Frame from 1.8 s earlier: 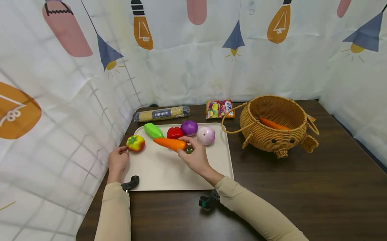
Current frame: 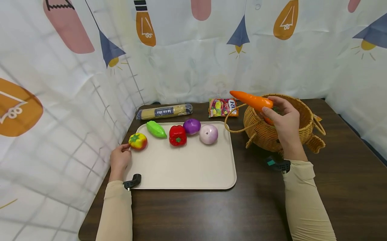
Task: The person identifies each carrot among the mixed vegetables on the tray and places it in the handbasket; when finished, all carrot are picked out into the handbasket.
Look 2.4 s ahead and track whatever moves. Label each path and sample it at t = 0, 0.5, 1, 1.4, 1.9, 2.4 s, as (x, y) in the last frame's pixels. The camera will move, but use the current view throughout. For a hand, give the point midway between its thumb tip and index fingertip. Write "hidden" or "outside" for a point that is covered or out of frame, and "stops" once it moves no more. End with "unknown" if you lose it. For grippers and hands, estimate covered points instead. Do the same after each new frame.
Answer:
orange toy carrot: (253, 101) (277, 98) (282, 100) (284, 104) hidden hidden
right hand: (262, 103) (285, 101) (291, 102) (290, 104) (289, 102) (273, 102)

